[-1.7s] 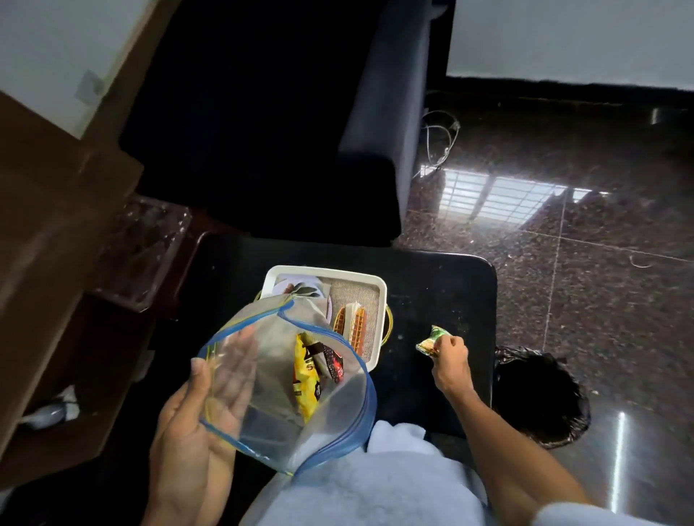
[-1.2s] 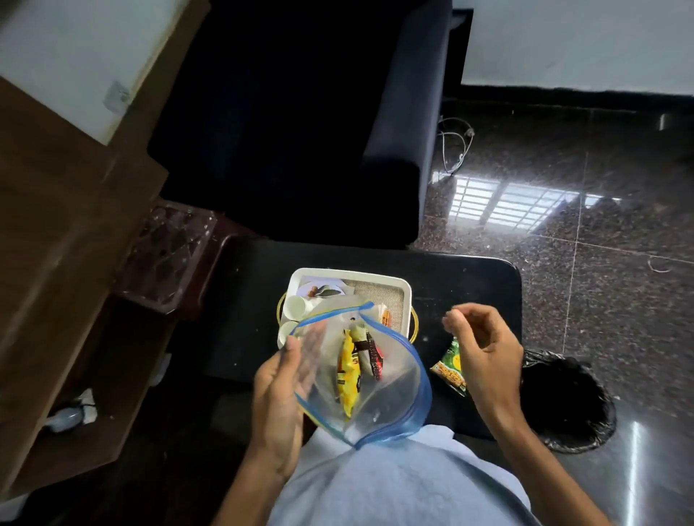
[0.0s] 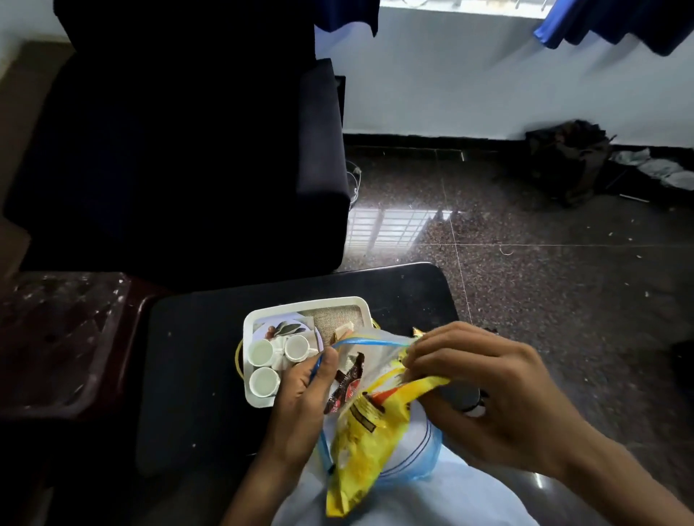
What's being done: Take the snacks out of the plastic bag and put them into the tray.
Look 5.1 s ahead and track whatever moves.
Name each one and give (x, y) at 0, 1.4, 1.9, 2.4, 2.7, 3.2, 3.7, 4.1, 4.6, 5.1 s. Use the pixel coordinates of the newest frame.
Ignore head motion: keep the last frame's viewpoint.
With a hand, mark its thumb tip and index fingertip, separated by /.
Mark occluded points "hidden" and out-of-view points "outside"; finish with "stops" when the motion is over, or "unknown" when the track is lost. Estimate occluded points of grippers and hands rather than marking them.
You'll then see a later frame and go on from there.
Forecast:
clear zip bag with blue seal: (390, 418) (453, 375) (462, 345) (431, 362) (387, 376) (380, 365) (405, 356) (436, 343) (482, 348) (478, 427)
yellow Zoff soya chunks packet: (371, 428) (429, 331) stops
maroon Haldiram's mixture packet: (345, 383) (415, 376) (407, 353) (438, 315) (453, 297) (474, 270) (431, 304) (431, 312) stops
left hand: (333, 348)/(354, 341) (375, 372)/(374, 356) (372, 328)/(390, 320) (371, 321)/(391, 335) (349, 326)/(372, 328) (318, 331)/(340, 326) (348, 356)/(357, 343) (377, 337)/(381, 328) (445, 304)/(441, 316) (467, 419)/(425, 385)
right hand: (416, 389)/(409, 377) (435, 323)/(442, 332) (453, 322)/(446, 320) (368, 355)/(366, 356) (382, 366)/(367, 355) (488, 261)/(480, 265) (435, 305)/(437, 310) (441, 322)/(440, 327) (440, 342)/(429, 331) (456, 402)/(449, 374)

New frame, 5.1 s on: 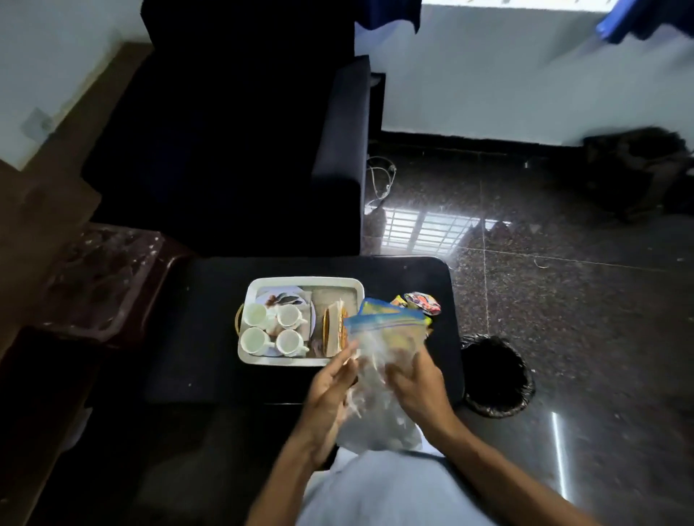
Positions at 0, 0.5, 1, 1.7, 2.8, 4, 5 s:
clear zip bag with blue seal: (380, 374) (408, 396) (516, 363) (488, 374) stops
maroon Haldiram's mixture packet: (422, 303) (422, 303) (422, 303) (422, 303) (416, 300) (304, 302) (266, 283)
left hand: (372, 366)/(364, 345) (396, 372)/(402, 377) (505, 345)/(492, 344) (499, 368)/(482, 368) (381, 353)/(386, 345) (303, 303)/(301, 292) (253, 287)/(253, 286)
right hand: (392, 367)/(390, 340) (421, 450)/(409, 390) (527, 374)/(522, 354) (498, 372)/(508, 369) (415, 306)/(415, 292) (313, 285)/(302, 276) (267, 286)/(277, 280)

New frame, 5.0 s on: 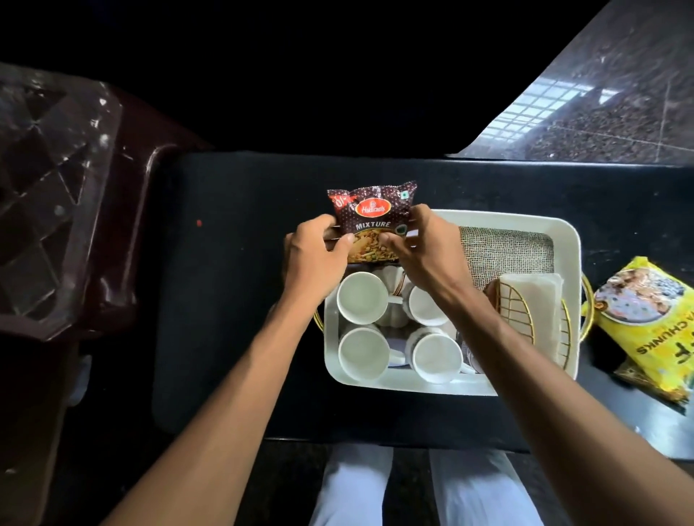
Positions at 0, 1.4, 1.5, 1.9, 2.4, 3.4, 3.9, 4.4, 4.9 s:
green snack packet: (656, 385) (656, 385) (656, 385) (656, 385) (656, 385) (656, 385) (656, 385) (666, 346) outside
yellow Zoff soya chunks packet: (648, 320) (664, 318) (677, 311) outside (505, 204) (473, 217) stops
left hand: (349, 233)/(344, 228) (667, 326)/(651, 299) (671, 318)/(657, 290) (678, 274)/outside (490, 226)/(481, 198) (479, 238)/(451, 202) (691, 358)/(663, 320) (663, 352)/(638, 326) outside
right hand: (381, 233)/(399, 218) outside outside outside (535, 228)/(550, 182) (543, 222)/(581, 185) outside (676, 368)/(693, 337) outside

